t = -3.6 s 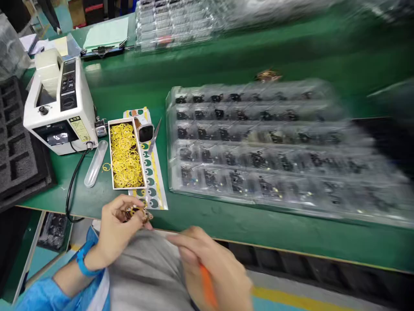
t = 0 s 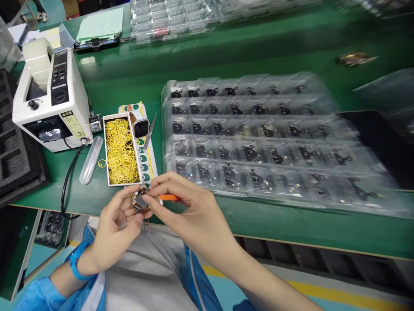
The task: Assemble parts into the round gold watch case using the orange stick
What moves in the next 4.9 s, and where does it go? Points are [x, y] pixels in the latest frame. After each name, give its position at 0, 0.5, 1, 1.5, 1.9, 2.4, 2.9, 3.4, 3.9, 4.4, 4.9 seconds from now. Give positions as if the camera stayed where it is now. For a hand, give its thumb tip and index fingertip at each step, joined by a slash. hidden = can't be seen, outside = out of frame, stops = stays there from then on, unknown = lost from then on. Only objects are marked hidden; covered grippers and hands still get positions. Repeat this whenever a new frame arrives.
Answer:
orange stick: [169, 198] [153, 202] [176, 247] [164, 232] [158, 231] [177, 236] [155, 249] [160, 223] [170, 221] [180, 218] [176, 213]
round gold watch case: [140, 201] [134, 209] [130, 206] [134, 211] [132, 211] [131, 209] [126, 219] [130, 206] [136, 206] [142, 205] [144, 217]
piece of clear tape: [50, 134] [50, 134] [50, 134] [50, 134] [50, 134] [50, 134] [50, 134] [50, 134] [49, 143] [55, 116] [138, 222]
left hand: [147, 212]/[143, 187] [136, 205]/[135, 197] [138, 202]/[122, 208] [133, 212]/[142, 197] [130, 212]/[137, 197] [126, 204]/[121, 205] [128, 220]/[119, 221] [116, 205]/[128, 200] [45, 141]/[61, 148] [62, 124]/[61, 133] [142, 228]/[136, 241]
right hand: [148, 194]/[146, 205] [142, 200]/[144, 210] [146, 223]/[136, 221] [143, 209]/[138, 207] [136, 212]/[131, 210] [139, 210]/[135, 208] [130, 216]/[134, 234] [123, 209]/[136, 236] unknown

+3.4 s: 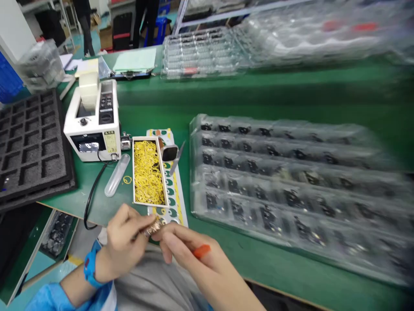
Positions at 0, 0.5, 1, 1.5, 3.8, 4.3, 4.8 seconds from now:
orange stick: [201, 251] [213, 252] [224, 252] [217, 245] hidden hidden [242, 267]
round gold watch case: [152, 227] [161, 229] [171, 231] [172, 243] hidden [270, 112] [270, 112]
round gold watch case: hidden hidden hidden hidden outside [18, 138] [159, 213]
piece of clear tape: [89, 147] [88, 151] [107, 130] [176, 244] hidden hidden hidden
left hand: [148, 222]/[162, 220] [89, 149]/[96, 156] [113, 138]/[113, 146] [182, 251]/[173, 264] outside [13, 133]/[18, 133] [158, 216]/[161, 193]

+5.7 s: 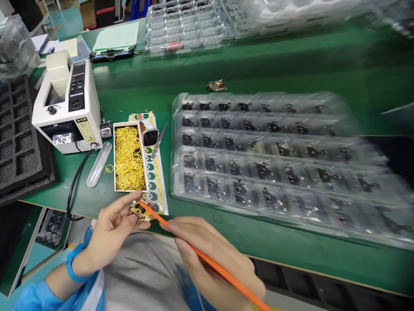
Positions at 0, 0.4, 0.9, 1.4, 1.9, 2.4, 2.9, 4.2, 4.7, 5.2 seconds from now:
orange stick: [202, 255] [164, 257] [229, 265] [174, 273] [154, 229] [138, 222] [128, 218] [200, 101] [159, 223] [188, 247]
round gold watch case: [140, 211] [137, 208] [136, 217] [139, 219] [133, 209] [116, 199] [112, 197] [104, 195] [128, 203] [138, 204]
small black watch part: hidden hidden hidden hidden hidden hidden hidden [195, 108] [139, 215] [152, 207]
left hand: [143, 213]/[143, 190] [138, 209]/[141, 189] [153, 219]/[147, 210] [147, 215]/[149, 210] [133, 218]/[143, 199] [121, 204]/[125, 187] [123, 204]/[123, 182] [103, 198]/[105, 180] [139, 209]/[138, 218] [141, 209]/[146, 191]
right hand: [179, 235]/[164, 233] [160, 241]/[141, 233] [212, 251]/[178, 241] [160, 233]/[149, 228] [140, 213]/[139, 222] [123, 211]/[124, 220] [118, 200]/[115, 208] [196, 102]/[205, 104] [142, 215]/[133, 207] [163, 211]/[150, 213]

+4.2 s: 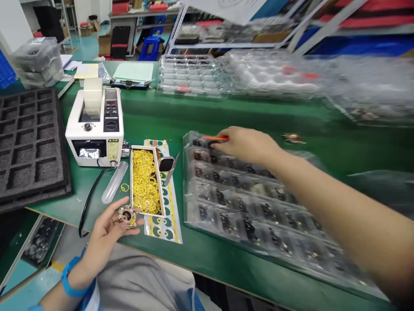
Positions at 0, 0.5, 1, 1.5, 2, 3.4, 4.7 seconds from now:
orange stick: [217, 139] [194, 256] [229, 289] [218, 231] [206, 228] [180, 227] [195, 255]
round gold watch case: [127, 216] [156, 229] [167, 232] [171, 227] [168, 225] [162, 223] [161, 231]
small black watch part: [212, 144] [170, 245] [183, 237] [177, 230] [170, 227] [164, 224] hidden
left hand: [128, 219]/[129, 199] [173, 238]/[164, 247] [174, 238]/[173, 218] [180, 239]/[174, 211] [177, 236]/[168, 209] [174, 228]/[164, 212] [173, 232]/[162, 220]
right hand: [213, 139]/[223, 143] [172, 245]/[164, 235] [195, 244]/[183, 244] [181, 224]/[181, 236] [175, 221]/[176, 233] [172, 217]/[169, 224] [172, 230]/[165, 227]

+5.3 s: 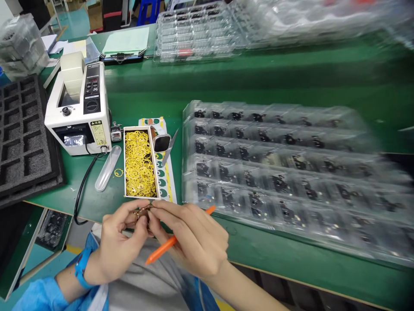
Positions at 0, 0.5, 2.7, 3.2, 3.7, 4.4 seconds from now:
orange stick: [178, 238] [176, 228] hidden hidden [283, 242] [255, 231]
round gold watch case: [142, 214] [136, 211] hidden hidden [210, 218] [199, 223]
piece of clear tape: [74, 140] [74, 140] [79, 154] [75, 137] [86, 127] [200, 220]
left hand: [147, 215]/[150, 205] [151, 208]/[140, 210] [86, 156]/[81, 171] [85, 150]/[69, 135] [101, 154]/[91, 113] [201, 223]/[193, 219]
right hand: [153, 212]/[149, 213] [150, 213]/[148, 227] unknown

